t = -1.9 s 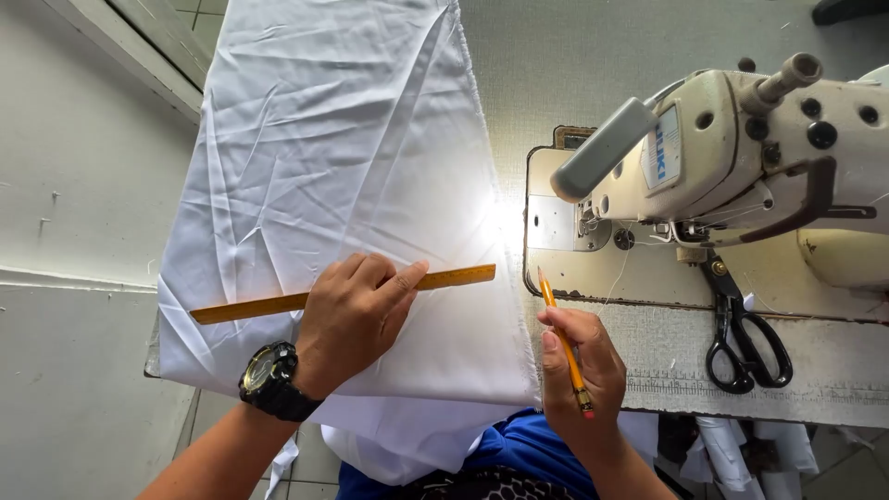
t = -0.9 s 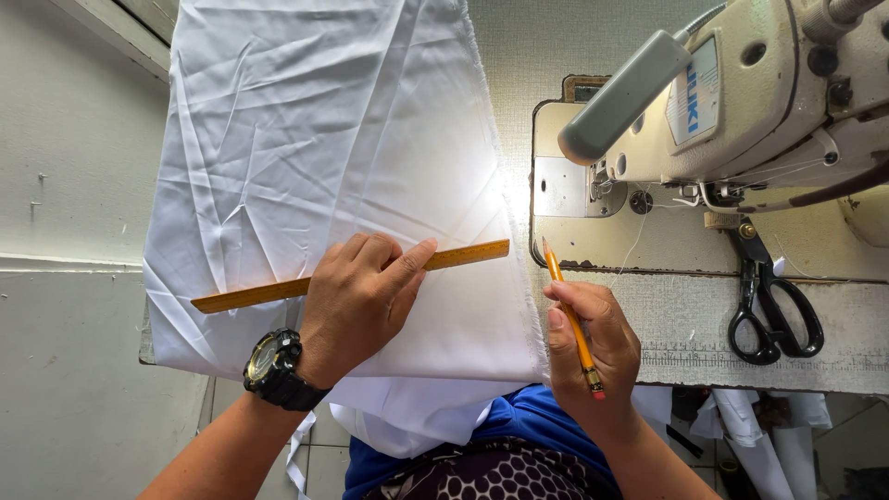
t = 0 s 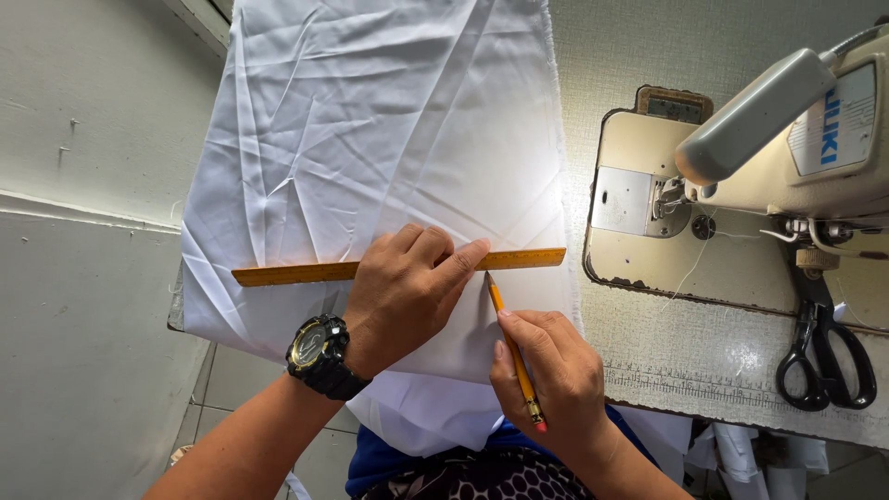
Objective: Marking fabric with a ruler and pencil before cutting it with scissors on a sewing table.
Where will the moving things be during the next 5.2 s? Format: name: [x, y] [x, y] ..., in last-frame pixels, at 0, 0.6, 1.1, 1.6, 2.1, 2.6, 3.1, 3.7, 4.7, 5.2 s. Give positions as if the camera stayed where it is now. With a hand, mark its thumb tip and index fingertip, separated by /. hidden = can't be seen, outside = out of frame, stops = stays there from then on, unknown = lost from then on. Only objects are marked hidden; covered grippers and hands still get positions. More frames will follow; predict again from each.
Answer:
orange ruler: [400, 267] [399, 258] [410, 102] [342, 239] [360, 257] [419, 272] [423, 274] [420, 275] [424, 303] [424, 318]
yellow pencil with red eraser: [515, 351] [579, 388] [632, 336] [638, 329] [645, 328] [650, 328] [603, 350] [545, 351] [688, 325] [685, 325]
white fabric garment panel: [390, 178] [390, 178] [411, 107] [406, 126] [398, 135] [398, 135] [398, 135] [398, 135] [403, 107] [393, 104]
left hand: [463, 257]/[483, 243] [468, 252]/[484, 235] [473, 102]/[490, 74] [406, 220]/[416, 186] [433, 246]/[445, 217] [483, 261]/[503, 242] [484, 264]/[505, 246] [478, 262]/[502, 246] [491, 300]/[516, 278] [489, 313]/[514, 292]
right hand: [504, 341]/[501, 319] [559, 378]/[558, 341] [613, 327]/[613, 301] [620, 318]/[618, 295] [628, 318]/[626, 295] [633, 315]/[631, 292] [581, 339]/[594, 310] [532, 335]/[527, 322] [681, 308]/[675, 292] [676, 308]/[674, 290]

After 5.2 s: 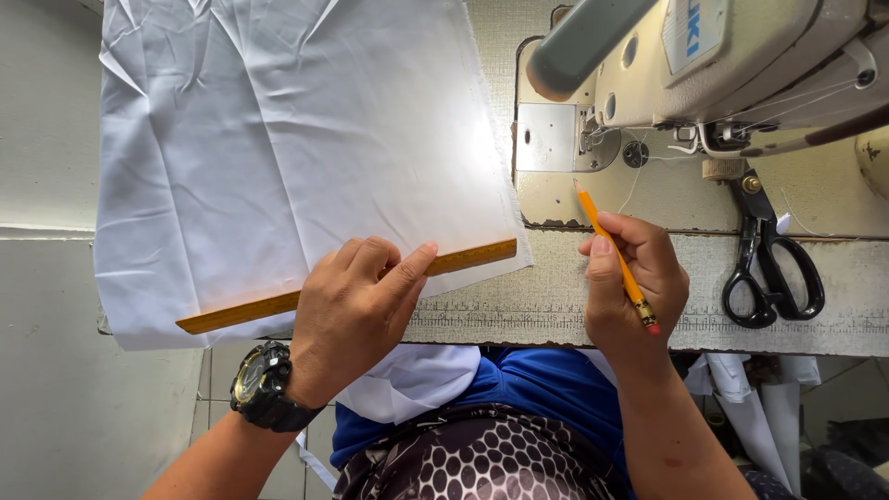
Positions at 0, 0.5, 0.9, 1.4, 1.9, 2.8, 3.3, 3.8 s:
orange ruler: [347, 287] [349, 293] [347, 293] [347, 296] [350, 298] hidden hidden [460, 255]
yellow pencil with red eraser: [615, 257] [524, 362] [497, 349] [486, 355] [509, 434] hidden hidden hidden
white fabric garment panel: [294, 62] [294, 62] [294, 62] [294, 62] [294, 62] [275, 57] [268, 60] [268, 60]
left hand: [418, 273]/[438, 248] [413, 270]/[429, 249] [412, 269]/[426, 249] [416, 274]/[427, 250] [418, 279]/[428, 255] [355, 220]/[314, 170] stops
right hand: [604, 242]/[602, 223] [507, 336]/[490, 339] [481, 327]/[469, 318] [474, 332]/[459, 323] [510, 445]/[498, 436] unknown

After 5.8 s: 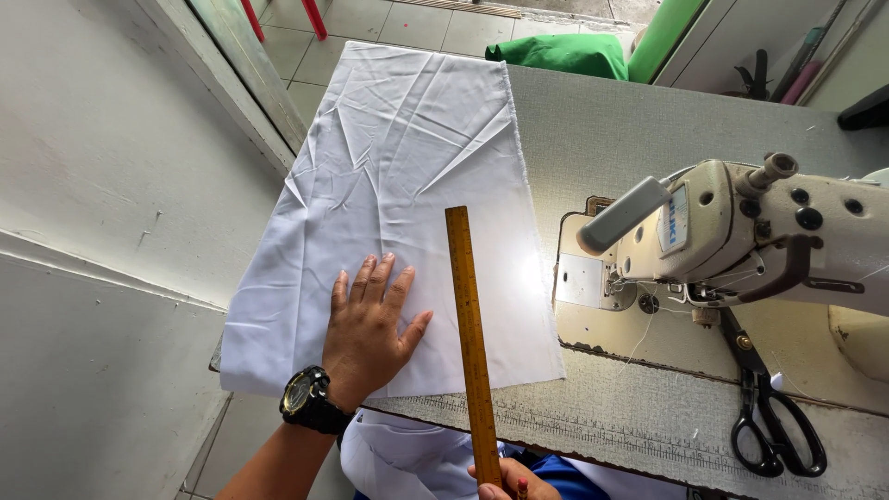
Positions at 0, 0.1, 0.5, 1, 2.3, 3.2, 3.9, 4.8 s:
orange ruler: [472, 349] [472, 348] [460, 360] [468, 364] [470, 281] [472, 279] [474, 285] [475, 287]
yellow pencil with red eraser: [522, 487] [523, 487] [512, 484] [528, 486] [520, 499] [526, 491] [498, 211] [536, 406]
left hand: [428, 316]/[410, 272] [430, 325]/[414, 281] [456, 361]/[443, 308] [455, 340]/[437, 280] [481, 320]/[469, 248] [482, 332]/[470, 248] stops
right hand: [488, 485]/[475, 471] [486, 483]/[473, 469] [477, 484]/[465, 473] [488, 488]/[490, 492] [507, 487]/[487, 493] outside/[496, 463] [494, 219]/[495, 197] [523, 411]/[531, 414]

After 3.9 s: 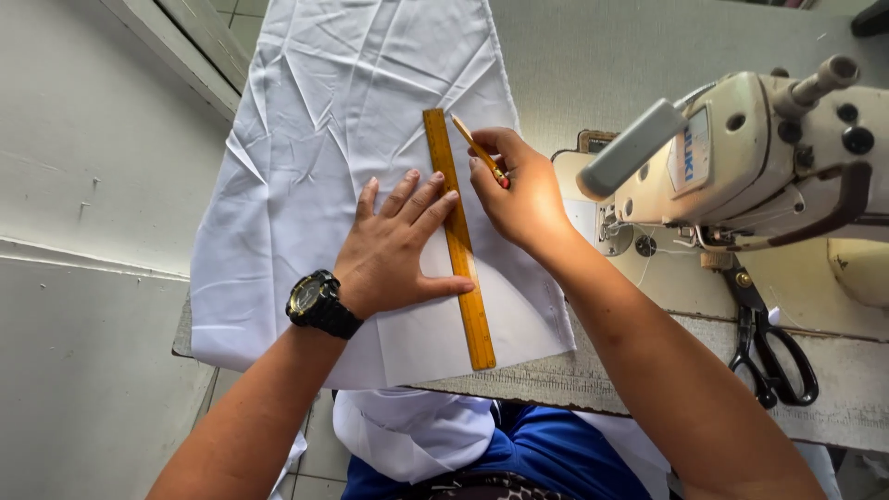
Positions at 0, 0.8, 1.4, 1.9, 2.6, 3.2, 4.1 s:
orange ruler: [458, 239] [460, 242] [469, 301] [509, 299] [479, 303] [461, 318] [456, 236]
yellow pencil with red eraser: [481, 153] [530, 360] hidden hidden [552, 450] [535, 465] [578, 453]
white fabric garment panel: [378, 167] [378, 167] [375, 209] [370, 218] [383, 241] [388, 262] [397, 250]
left hand: [475, 291]/[454, 196] [475, 288]/[453, 197] [484, 348]/[463, 249] [436, 230]/[403, 155] [454, 318]/[412, 234] [437, 327]/[415, 272] [474, 297]/[447, 216]
right hand: [476, 163]/[476, 137] [517, 367]/[526, 368] unknown

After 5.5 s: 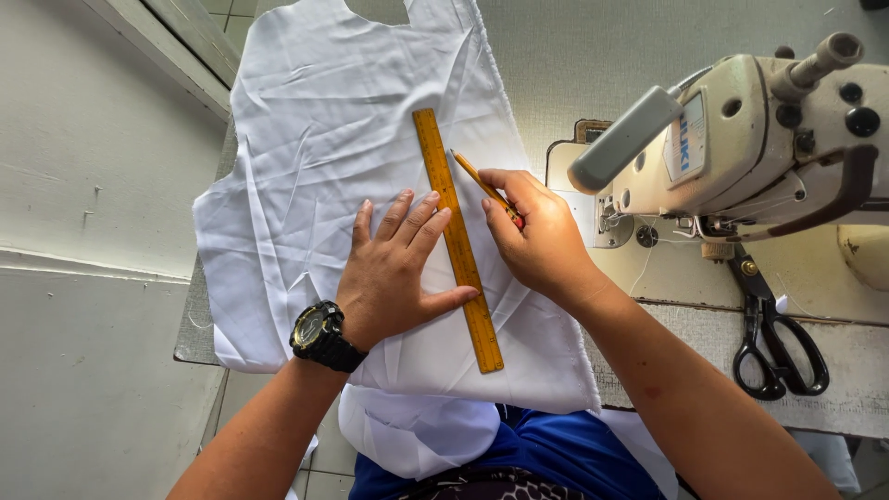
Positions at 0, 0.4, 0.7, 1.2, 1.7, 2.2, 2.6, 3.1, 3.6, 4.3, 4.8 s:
orange ruler: [457, 240] [458, 241] [458, 247] [460, 248] [480, 303] [465, 301] [465, 229] [467, 217] stops
yellow pencil with red eraser: [486, 189] [483, 191] [479, 199] [520, 332] [555, 442] [537, 446] [538, 455] [575, 453] [539, 447] [492, 438] [499, 437]
white fabric garment panel: [389, 250] [389, 250] [389, 250] [389, 250] [397, 284] [403, 274] [407, 259] stops
left hand: [477, 295]/[447, 213] [477, 296]/[449, 213] [477, 297]/[448, 214] [479, 298]/[449, 218] [476, 329]/[448, 250] [473, 349]/[444, 265] [480, 282]/[455, 197] [480, 264]/[457, 179] stops
right hand: [491, 202]/[481, 178] [483, 199]/[473, 177] [479, 215]/[471, 192] [571, 431]/[562, 429] [512, 435]/[507, 451] [494, 441]/[492, 459] [500, 454]/[489, 455] [551, 422]/[510, 435] [533, 430]/[501, 457] [512, 449]/[481, 429] [518, 453]/[486, 433]

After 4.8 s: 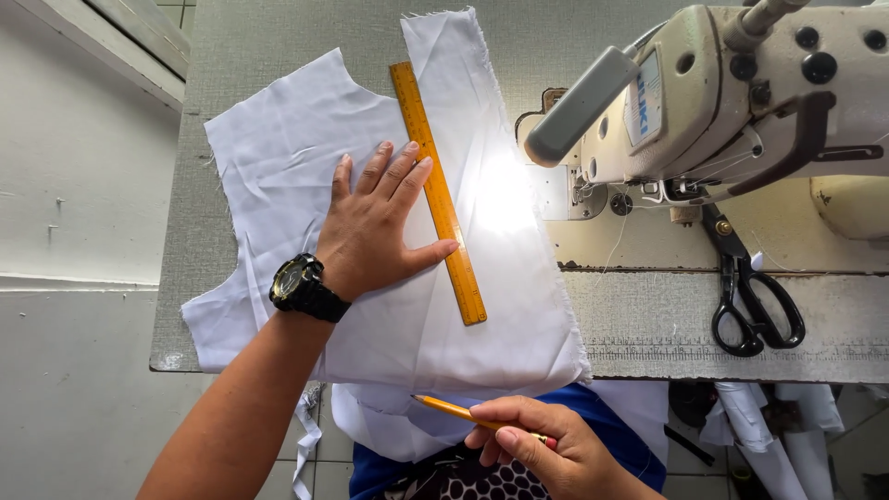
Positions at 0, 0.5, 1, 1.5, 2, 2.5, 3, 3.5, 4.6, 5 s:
orange ruler: [438, 194] [436, 195] [437, 195] [438, 200] [443, 199] [439, 190] [441, 189] [441, 196] [486, 233] [486, 231]
yellow pencil with red eraser: [483, 419] [480, 433] [520, 273] [452, 130] [475, 206] [575, 295] [493, 230] [445, 1] [494, 127] [494, 129]
left hand: [454, 246]/[426, 163] [447, 245]/[426, 165] [449, 245]/[426, 165] [450, 247]/[427, 165] [453, 247]/[432, 164] [451, 240]/[430, 162] [455, 242]/[433, 161] [454, 244]/[431, 160] [501, 279]/[474, 199] [500, 276]/[474, 196]
right hand: [503, 434]/[471, 417] [498, 453]/[466, 432] [531, 307]/[507, 277] [450, 147]/[442, 118] [475, 226]/[461, 199] [578, 336]/[560, 300] [486, 212]/[498, 239] outside/[442, 3] [483, 142]/[476, 123] [484, 141]/[476, 125]

